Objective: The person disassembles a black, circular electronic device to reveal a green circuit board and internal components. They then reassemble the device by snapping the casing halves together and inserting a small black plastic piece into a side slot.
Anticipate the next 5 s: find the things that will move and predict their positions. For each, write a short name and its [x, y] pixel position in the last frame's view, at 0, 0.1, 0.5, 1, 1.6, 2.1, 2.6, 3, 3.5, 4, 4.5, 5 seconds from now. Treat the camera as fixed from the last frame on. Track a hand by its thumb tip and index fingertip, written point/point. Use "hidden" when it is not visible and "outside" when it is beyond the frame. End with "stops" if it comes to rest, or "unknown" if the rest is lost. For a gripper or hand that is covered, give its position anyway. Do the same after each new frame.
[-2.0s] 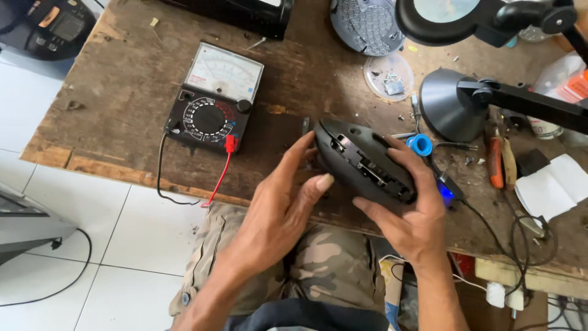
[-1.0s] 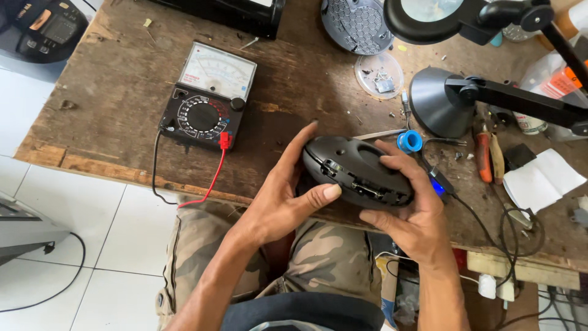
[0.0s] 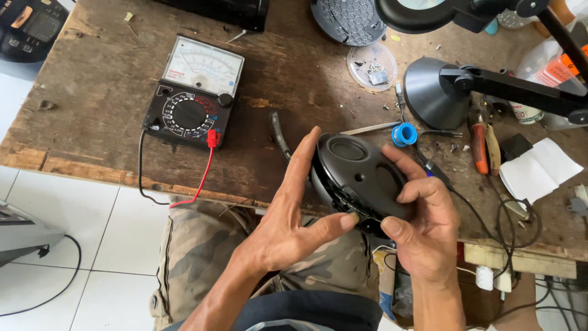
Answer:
round black electronic device: [361, 182] [362, 183] [365, 185] [363, 184] [360, 184] [358, 176] [354, 170] [354, 165] [339, 163] [321, 160] [309, 168] [320, 171]
left hand: [349, 218]/[315, 132] [347, 220]/[316, 132] [346, 225]/[318, 136] [344, 227]/[314, 136] [345, 222]/[311, 133] [334, 202]/[327, 145] [325, 188]/[315, 138] [348, 202]/[341, 150] [353, 203]/[347, 149] [326, 206]/[314, 142] [295, 203]/[261, 125] [298, 204]/[287, 145]
right hand: [388, 222]/[402, 204] [389, 226]/[403, 207] [391, 234]/[405, 217] [388, 231]/[401, 214] [388, 230]/[399, 211] [389, 229]/[397, 184] [358, 212]/[381, 164] [356, 207]/[392, 151] [355, 202]/[373, 161] [332, 204]/[356, 158] [325, 244]/[338, 198] [316, 222]/[343, 183]

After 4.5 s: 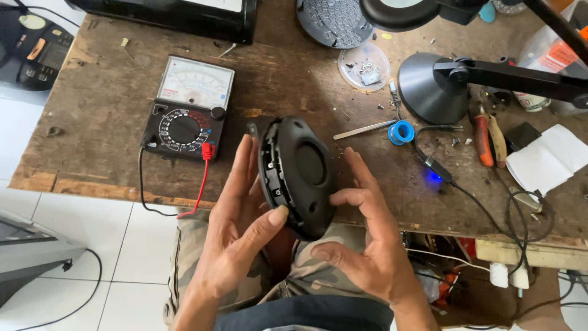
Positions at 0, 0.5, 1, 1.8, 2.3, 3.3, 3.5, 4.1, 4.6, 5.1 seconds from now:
round black electronic device: [296, 177] [307, 179] [306, 171] [306, 176] [287, 177] [297, 179] [298, 182] [293, 183] [298, 182] [311, 177]
curved black plastic strip: [254, 134] [254, 134] [254, 134] [254, 134] [254, 134] [254, 134] [254, 134] [254, 134] [254, 134] [219, 130]
left hand: [280, 212]/[247, 138] [284, 213]/[274, 156] [284, 212]/[266, 159] [282, 196]/[285, 144] [260, 181]/[244, 162] [290, 210]/[275, 164] [289, 213]/[273, 169] [277, 214]/[251, 150] [233, 202]/[251, 148] [245, 171]/[256, 144]
right hand: [316, 250]/[329, 204] [307, 229]/[333, 189] [311, 219]/[328, 188] [322, 219]/[337, 194] [323, 226]/[338, 200] [322, 223]/[342, 195] [325, 226]/[345, 198] [324, 224]/[343, 195] [338, 217]/[354, 189] [358, 210]/[375, 183]

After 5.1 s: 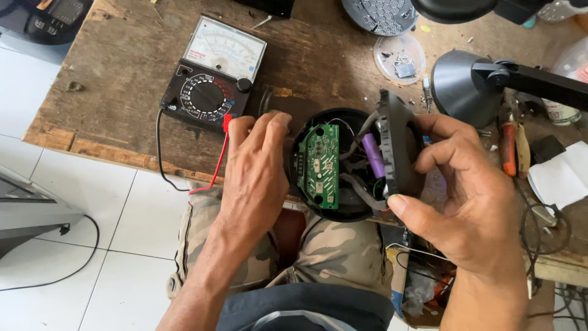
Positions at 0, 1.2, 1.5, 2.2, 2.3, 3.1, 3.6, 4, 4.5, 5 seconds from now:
round black electronic device: [349, 164] [352, 164] [351, 164] [346, 163] [345, 164] [343, 166] [360, 181] [358, 178] [351, 168] [346, 168]
curved black plastic strip: [265, 102] [281, 98] stops
left hand: [273, 151]/[289, 123] [324, 183]/[318, 175] [322, 181]/[317, 173] [320, 181]/[311, 177] [319, 180]/[315, 165] [311, 152]/[291, 129] [339, 157]/[310, 134] [336, 154]/[314, 130] [318, 166]/[312, 125] [313, 162]/[310, 122]
right hand: [398, 203]/[420, 177] [367, 212]/[394, 185] [361, 211]/[390, 185] [349, 206]/[374, 180] [353, 202]/[379, 179] [371, 212]/[390, 186] [417, 213]/[412, 159] [410, 220]/[410, 226] [370, 225]/[394, 204] [352, 225]/[375, 199]

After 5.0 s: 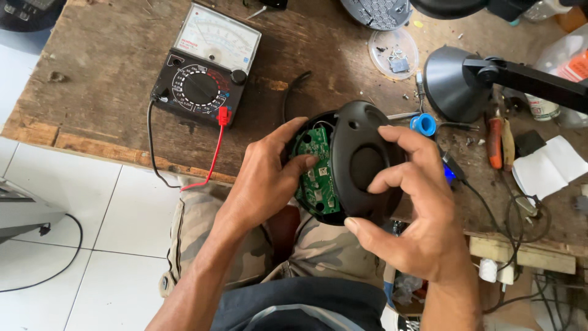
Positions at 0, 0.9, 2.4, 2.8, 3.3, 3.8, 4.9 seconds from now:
round black electronic device: [345, 165] [351, 158] stops
left hand: [311, 159]/[308, 119] [311, 160]/[308, 123] [296, 164]/[306, 120] stops
right hand: [352, 221]/[374, 195] [365, 211]/[381, 181] [357, 215]/[395, 169] [357, 189]/[398, 135] [341, 200]/[372, 140] [352, 206]/[363, 161] [334, 226]/[355, 127]

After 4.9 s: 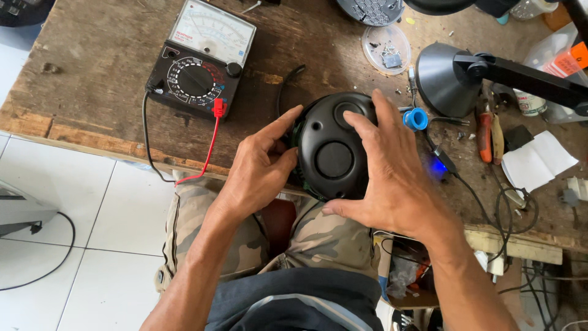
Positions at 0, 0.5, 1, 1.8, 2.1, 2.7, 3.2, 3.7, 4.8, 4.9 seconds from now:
round black electronic device: [344, 148] [343, 150] [340, 150] [338, 149] [337, 149] [343, 149] [341, 148] [344, 154] [347, 178] [341, 174]
left hand: [293, 155]/[302, 107] [291, 157]/[302, 107] [287, 157]/[302, 108] [286, 155]/[302, 106] [282, 157]/[302, 106] [282, 154]/[303, 105] [320, 150]/[306, 104] [315, 146]/[309, 107] [324, 163]/[322, 138] [308, 149]/[312, 131]
right hand: [328, 215]/[347, 115] [328, 215]/[346, 120] [328, 212]/[345, 122] [326, 209]/[333, 125] [324, 211]/[332, 125] [363, 159]/[387, 111] [391, 145]/[387, 122] [394, 164]/[387, 145] [404, 164]/[388, 130] [408, 159]/[381, 132]

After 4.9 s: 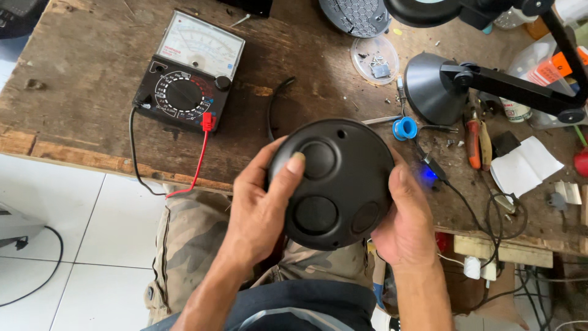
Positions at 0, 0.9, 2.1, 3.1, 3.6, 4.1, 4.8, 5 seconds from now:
round black electronic device: [332, 184] [325, 171] [329, 168] [347, 150] [331, 150] [339, 151] stops
left hand: [298, 161]/[302, 142] [279, 137]/[294, 132] [303, 154]/[309, 141] [303, 144]/[314, 145] [299, 130]/[307, 133] [291, 127]/[308, 124] [315, 131]/[314, 120] [313, 135]/[315, 126]
right hand: [398, 168]/[371, 141] [353, 203]/[359, 155] [357, 196]/[359, 155] [390, 148]/[376, 145] [396, 143]/[361, 150] [405, 154]/[378, 144] [387, 149]/[371, 127] [382, 147]/[362, 142]

